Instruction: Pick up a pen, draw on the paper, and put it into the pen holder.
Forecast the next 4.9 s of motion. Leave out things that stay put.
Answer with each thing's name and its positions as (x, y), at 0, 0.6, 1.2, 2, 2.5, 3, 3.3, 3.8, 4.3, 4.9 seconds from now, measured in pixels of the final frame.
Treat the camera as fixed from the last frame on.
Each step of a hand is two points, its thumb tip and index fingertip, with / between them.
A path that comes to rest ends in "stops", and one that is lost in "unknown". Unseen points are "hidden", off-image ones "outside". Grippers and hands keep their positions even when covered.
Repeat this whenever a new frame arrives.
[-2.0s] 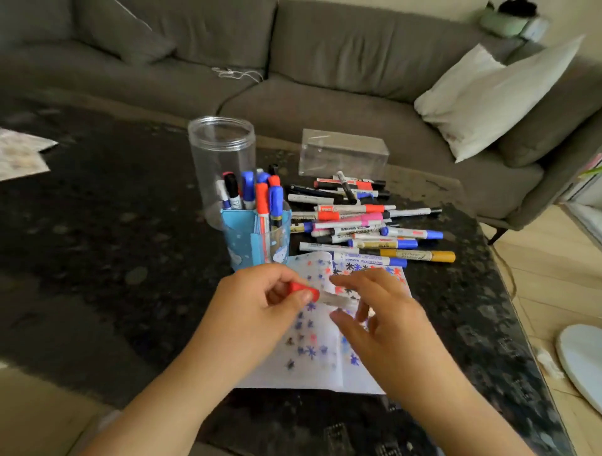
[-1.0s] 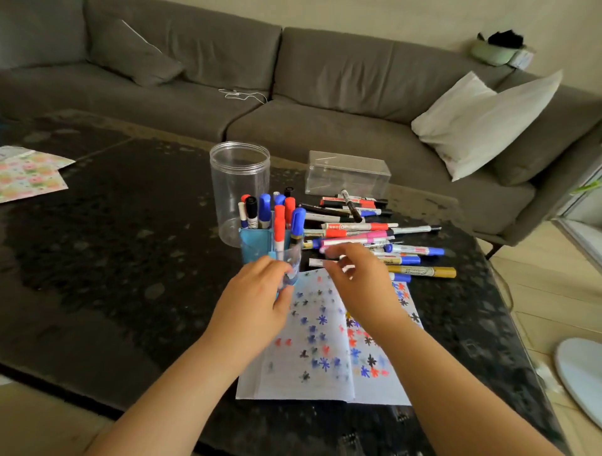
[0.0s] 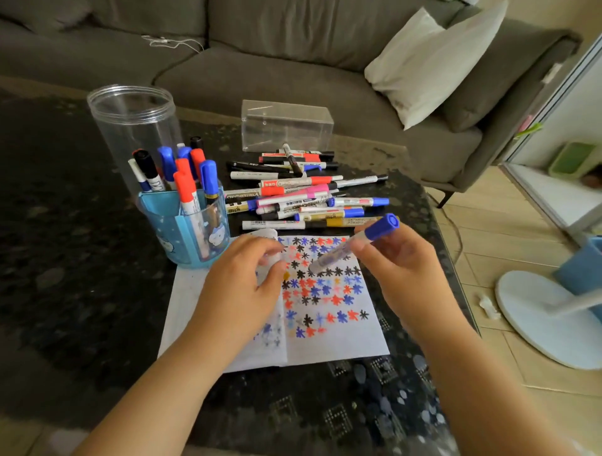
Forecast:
blue-capped white marker: (354, 244) (334, 339) (361, 346) (379, 330) (382, 331) (381, 332) (395, 324) (400, 318) (387, 314) (272, 284)
left hand: (285, 259)/(290, 241) (323, 288)/(340, 296) (308, 286)/(310, 273) (317, 321)/(318, 304) (316, 319)/(316, 301) (313, 318)/(315, 302) (312, 312)/(318, 291) (336, 310)/(332, 289) (339, 330)/(353, 329) (271, 288)/(269, 286)
right hand: (352, 237)/(350, 232) (324, 294)/(307, 321) (352, 318)/(339, 301) (335, 316)/(346, 333) (338, 320)/(349, 338) (332, 321)/(347, 340) (347, 310)/(358, 325) (377, 306)/(368, 318) (357, 305)/(376, 329) (273, 297)/(265, 267)

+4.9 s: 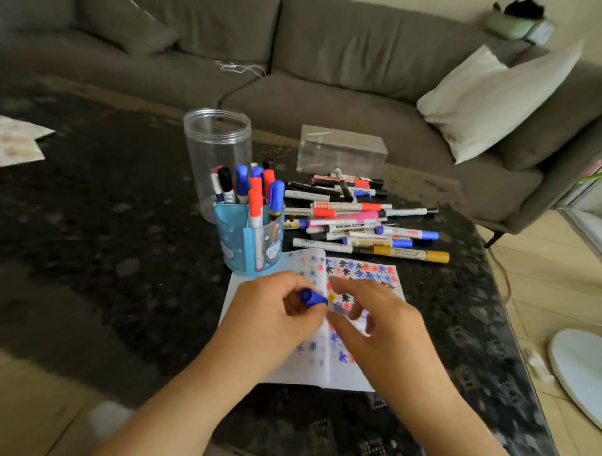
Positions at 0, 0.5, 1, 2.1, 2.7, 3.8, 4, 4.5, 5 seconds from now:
blue-capped white marker: (331, 304) (288, 177) (265, 179) (277, 197) stops
black-capped white marker: (332, 247) (332, 247) (332, 247) (332, 247) (406, 301) (392, 394) (445, 399) (471, 382) (467, 389)
left hand: (326, 307)/(325, 305) (235, 250)/(238, 205) (244, 256)/(248, 209) (331, 271)/(334, 252) (338, 266)/(350, 262) (345, 289)/(343, 283) (360, 319)/(361, 306) (381, 347)/(381, 326) (381, 350)/(379, 332)
right hand: (325, 316)/(320, 286) (295, 163)/(290, 166) (262, 152)/(270, 159) (364, 249)/(360, 234) (407, 260)/(394, 267) (373, 342)/(374, 313) (425, 355)/(399, 339) (406, 347)/(415, 364) (402, 358)/(417, 378)

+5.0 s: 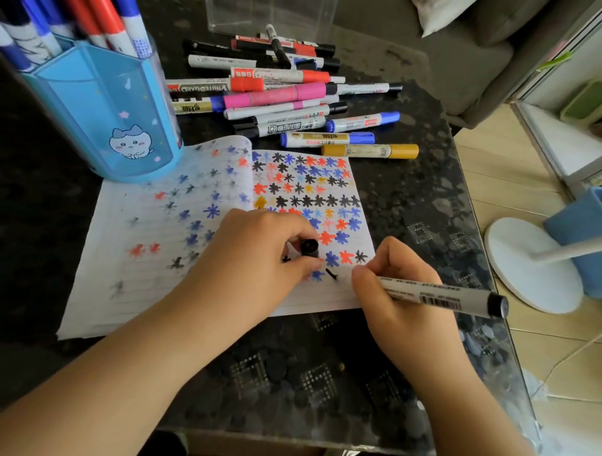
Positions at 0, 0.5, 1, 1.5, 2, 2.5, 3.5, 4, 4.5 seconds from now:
black-capped white marker: (433, 294) (423, 298) (444, 289) (445, 209) (419, 214) (394, 228) outside (76, 84) (76, 84)
left hand: (328, 262)/(326, 239) (328, 259)/(328, 235) (320, 251)/(320, 237) (262, 173)/(284, 167) (287, 196)/(303, 201) (285, 224)/(296, 223) outside/(0, 21) (163, 156)/(173, 122) (283, 169)/(296, 150)
right hand: (355, 269)/(373, 290) (347, 268)/(365, 287) (369, 250)/(382, 279) (365, 165)/(377, 194) (362, 180)/(392, 215) (335, 199)/(360, 231) outside (289, 109)/(291, 79) (385, 164)/(384, 147)

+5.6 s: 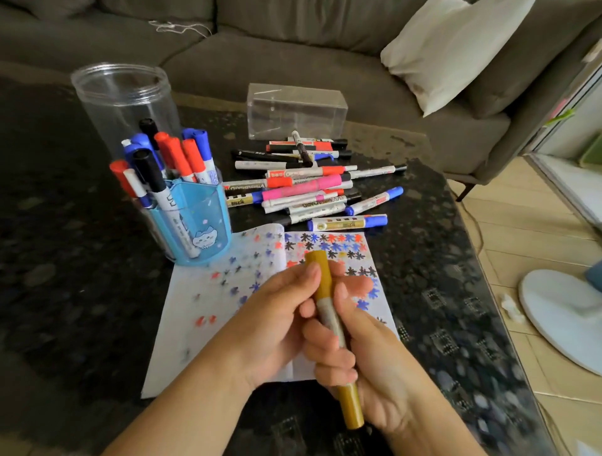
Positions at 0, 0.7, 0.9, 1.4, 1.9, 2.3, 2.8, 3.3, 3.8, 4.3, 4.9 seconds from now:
gold paint marker: (334, 334) (356, 334) (400, 357) (462, 340) (437, 341) (437, 343) (442, 342) (452, 331) (431, 327) (362, 292) (213, 137)
left hand: (321, 270)/(350, 280) (296, 258)/(308, 252) (314, 292)/(312, 277) (354, 330)/(347, 311) (359, 340)/(352, 319) (359, 340)/(349, 319) (359, 337)/(350, 318) (323, 276)/(331, 278) (370, 323)/(377, 336) (335, 297)/(332, 291) (148, 238)/(135, 197)
right hand: (336, 280)/(305, 313) (347, 292)/(320, 305) (386, 315)/(359, 305) (410, 314)/(401, 330) (385, 322)/(395, 340) (386, 326)/(396, 347) (389, 325)/(400, 343) (417, 312)/(411, 319) (408, 304)/(430, 335) (378, 307)/(361, 325) (215, 138)/(214, 146)

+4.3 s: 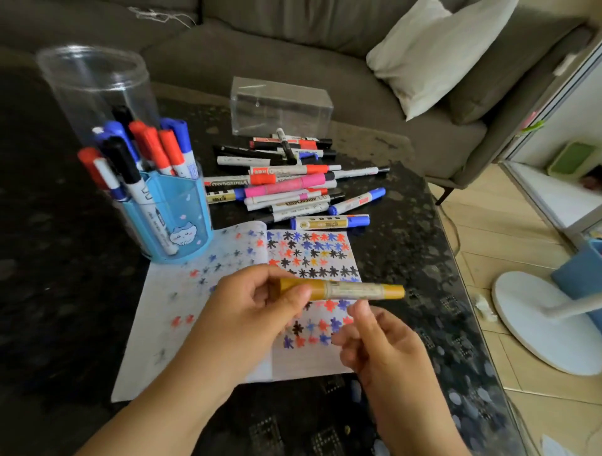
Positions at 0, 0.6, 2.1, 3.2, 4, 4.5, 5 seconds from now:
gold paint marker: (342, 290) (206, 133) (150, 184) stops
blue marker with gold label: (330, 222) hidden (369, 232) (385, 364) (387, 362) (402, 370) (447, 350)
left hand: (315, 295)/(313, 289) (119, 231)/(105, 188) (294, 255)/(301, 242) (370, 285)/(391, 298) (372, 291)/(391, 307) (351, 280)/(356, 283) (353, 325)/(352, 305)
right hand: (357, 305)/(341, 323) (192, 127)/(190, 135) (367, 239)/(376, 230) (378, 304)/(351, 345) (364, 313)/(360, 347) (388, 332)/(380, 298) (414, 306)/(383, 327)

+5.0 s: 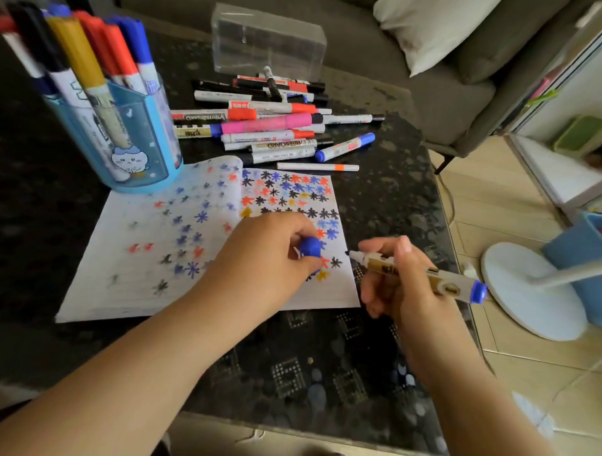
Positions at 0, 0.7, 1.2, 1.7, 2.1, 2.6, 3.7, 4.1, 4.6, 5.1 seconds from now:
blue marker with gold label: (419, 275) (408, 283) (402, 283) (425, 263) (410, 234) (356, 216) (141, 158) (112, 26) (125, 106) (125, 106)
left hand: (325, 260)/(326, 239) (330, 267)/(325, 250) (330, 265)/(325, 249) (315, 229)/(315, 216) (282, 203)/(290, 200) (231, 208)/(254, 212) (102, 127)/(100, 121) (69, 106)/(61, 63) (143, 138)/(147, 126) (268, 162)/(269, 150)
right hand: (389, 235)/(356, 259) (356, 272)/(364, 288) (350, 267)/(356, 284) (372, 231)/(379, 251) (375, 212)/(372, 231) (324, 192)/(351, 228) (102, 164)/(83, 115) outside/(74, 0) (254, 149)/(261, 130) (341, 162)/(340, 156)

